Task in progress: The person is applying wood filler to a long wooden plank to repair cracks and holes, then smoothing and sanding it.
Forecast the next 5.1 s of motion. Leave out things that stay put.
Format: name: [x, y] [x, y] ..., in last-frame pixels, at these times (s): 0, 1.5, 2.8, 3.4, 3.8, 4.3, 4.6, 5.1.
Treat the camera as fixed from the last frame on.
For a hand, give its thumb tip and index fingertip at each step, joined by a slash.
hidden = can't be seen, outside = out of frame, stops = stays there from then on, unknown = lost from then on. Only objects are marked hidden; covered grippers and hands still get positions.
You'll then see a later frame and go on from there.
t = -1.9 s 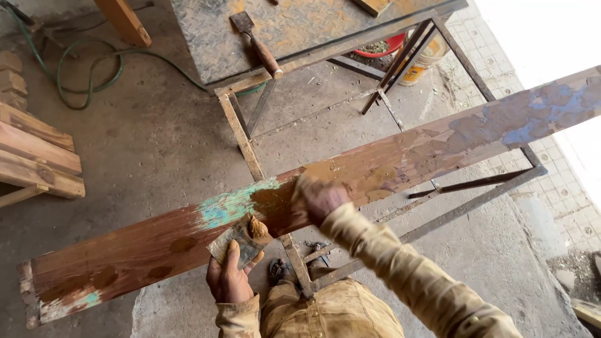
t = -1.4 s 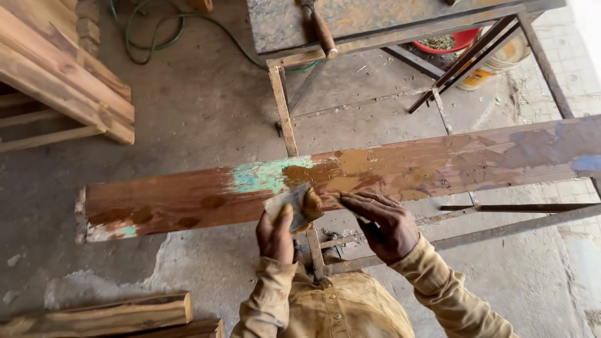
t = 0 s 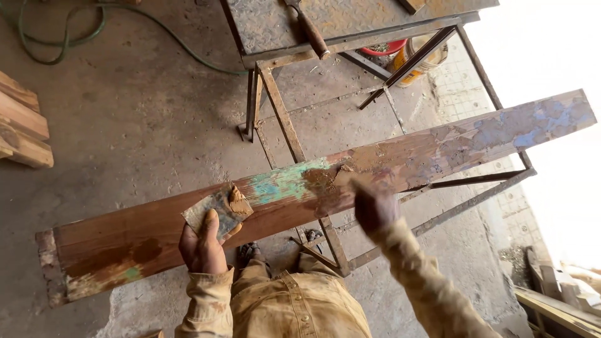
flat metal spreading scraper: [349, 179] [313, 176] [320, 209] [326, 201] [346, 192] [317, 205] [326, 180] [348, 177]
right hand: [363, 189]/[351, 187] [326, 182]/[305, 169] [333, 212]/[320, 200] [333, 216]/[323, 198] [355, 208]/[345, 198] [329, 217]/[319, 199] [336, 192]/[324, 171] [354, 184]/[349, 177]

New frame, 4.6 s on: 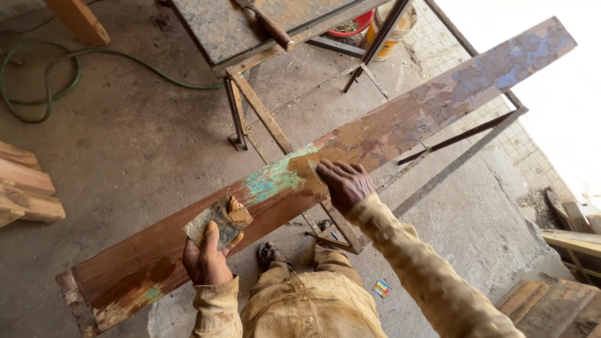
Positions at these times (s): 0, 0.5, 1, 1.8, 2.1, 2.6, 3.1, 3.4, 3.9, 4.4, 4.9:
metal scraper with lump of filler: [218, 223] [218, 224] [221, 223] [222, 229] [223, 236] [200, 247] [132, 254] [111, 253] [123, 250] [125, 252] [132, 252]
flat metal spreading scraper: [318, 171] [340, 163] [323, 197] [310, 216] [336, 215] [347, 206] [323, 193] [278, 182] [287, 181] [279, 218] [272, 219]
left hand: [210, 224]/[212, 213] [209, 224]/[214, 218] [211, 223]/[213, 214] [213, 233]/[212, 220] [215, 240]/[212, 227] [195, 253]/[189, 237] [120, 261]/[116, 246] [100, 260]/[99, 249] [113, 255]/[115, 245] [117, 255]/[120, 246] [121, 259]/[122, 247]
right hand: [330, 180]/[314, 163] [346, 168]/[341, 162] [343, 205]/[324, 193] [317, 222]/[304, 210] [346, 214]/[339, 213] [354, 215]/[347, 211] [330, 196]/[320, 184] [294, 186]/[279, 173] [308, 189]/[296, 179] [295, 226]/[276, 211] [284, 224]/[268, 216]

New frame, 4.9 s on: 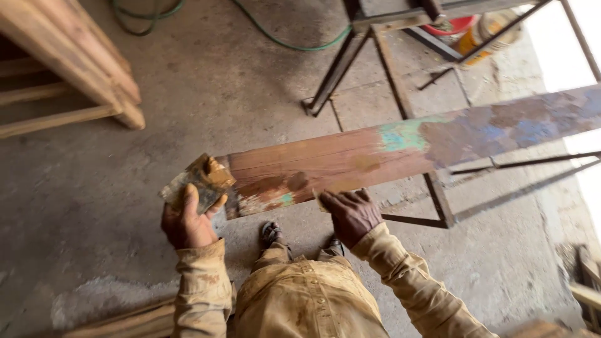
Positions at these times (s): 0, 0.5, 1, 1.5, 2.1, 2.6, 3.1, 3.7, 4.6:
metal scraper with lump of filler: [197, 184] [191, 193] [189, 197] [188, 199] [183, 202] [185, 205] stops
flat metal spreading scraper: [324, 200] [324, 183] [310, 179] [279, 193] [272, 196] [293, 180] [297, 170] [287, 168] [299, 147]
left hand: [188, 186]/[189, 176] [183, 196]/[185, 188] [181, 201]/[182, 194] [179, 204]/[181, 195] [175, 209]/[176, 199] [176, 210]/[176, 201] stops
right hand: [334, 209]/[321, 196] [331, 194]/[316, 185] [329, 183]/[310, 167] [297, 196]/[276, 179] [287, 198]/[271, 190] [307, 186]/[289, 172] [313, 180]/[303, 163] [302, 171]/[283, 160] [310, 153]/[294, 145]

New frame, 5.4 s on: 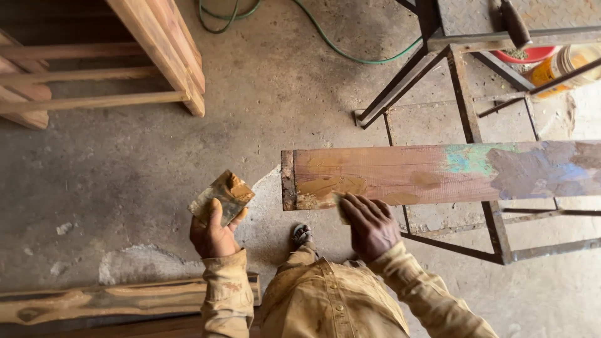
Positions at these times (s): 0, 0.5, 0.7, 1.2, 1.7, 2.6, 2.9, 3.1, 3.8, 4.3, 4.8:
metal scraper with lump of filler: [222, 198] [240, 182] [247, 177] [248, 177] [255, 181] [253, 190] [252, 186] [251, 186] [254, 184] [259, 179] [263, 179]
flat metal spreading scraper: [344, 207] [322, 208] [328, 203] [353, 200] [342, 240] [335, 199] [332, 220] [349, 207] [346, 232] [336, 244] [355, 241]
left hand: [214, 201]/[213, 193] [234, 182]/[235, 175] [241, 179]/[242, 172] [241, 178]/[243, 172] [248, 182]/[249, 173] [245, 191]/[248, 184] [244, 188]/[246, 182] [244, 187]/[246, 180] [247, 184]/[249, 177] [252, 178]/[253, 173] [257, 178]/[257, 172]
right hand: [352, 212]/[343, 197] [331, 218]/[314, 199] [342, 211]/[330, 191] [358, 218]/[356, 195] [347, 255]/[341, 232] [343, 203]/[333, 185] [343, 226]/[328, 209] [358, 216]/[348, 193] [354, 243]/[344, 220] [343, 248]/[335, 230] [368, 246]/[360, 224]

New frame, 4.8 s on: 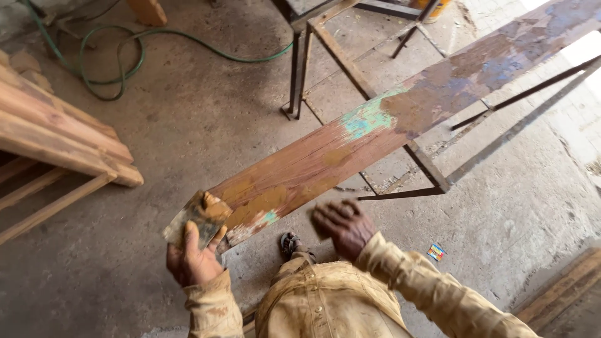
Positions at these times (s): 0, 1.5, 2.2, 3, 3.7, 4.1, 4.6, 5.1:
metal scraper with lump of filler: [197, 220] [415, 184] [480, 149] [530, 199] [551, 305] [566, 305] [560, 325] outside
flat metal spreading scraper: [321, 222] [460, 207] [500, 207] [558, 236] outside outside outside outside
left hand: [188, 224]/[188, 217] [403, 181]/[402, 183] [470, 146]/[463, 143] [516, 197]/[513, 194] [541, 294]/[539, 286] [561, 304]/[554, 297] [551, 316]/[552, 317] [553, 329]/[551, 334]
right hand: [336, 219]/[317, 205] [462, 214]/[455, 203] [509, 209]/[505, 209] [567, 242]/[563, 237] outside outside outside outside

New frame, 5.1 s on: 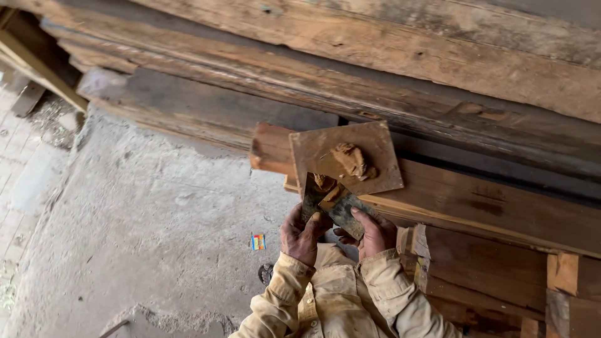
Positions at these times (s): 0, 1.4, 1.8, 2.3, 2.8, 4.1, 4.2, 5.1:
flat metal spreading scraper: [347, 211] [348, 197] [348, 199] [348, 209] [336, 223] [345, 187] [342, 190] [346, 207]
right hand: [355, 208]/[353, 202] [352, 191]/[345, 191] [353, 194]/[347, 191] [348, 205]/[345, 201] [344, 221]/[336, 218] [360, 202]/[351, 184] [356, 205]/[350, 189] [361, 214]/[348, 198]

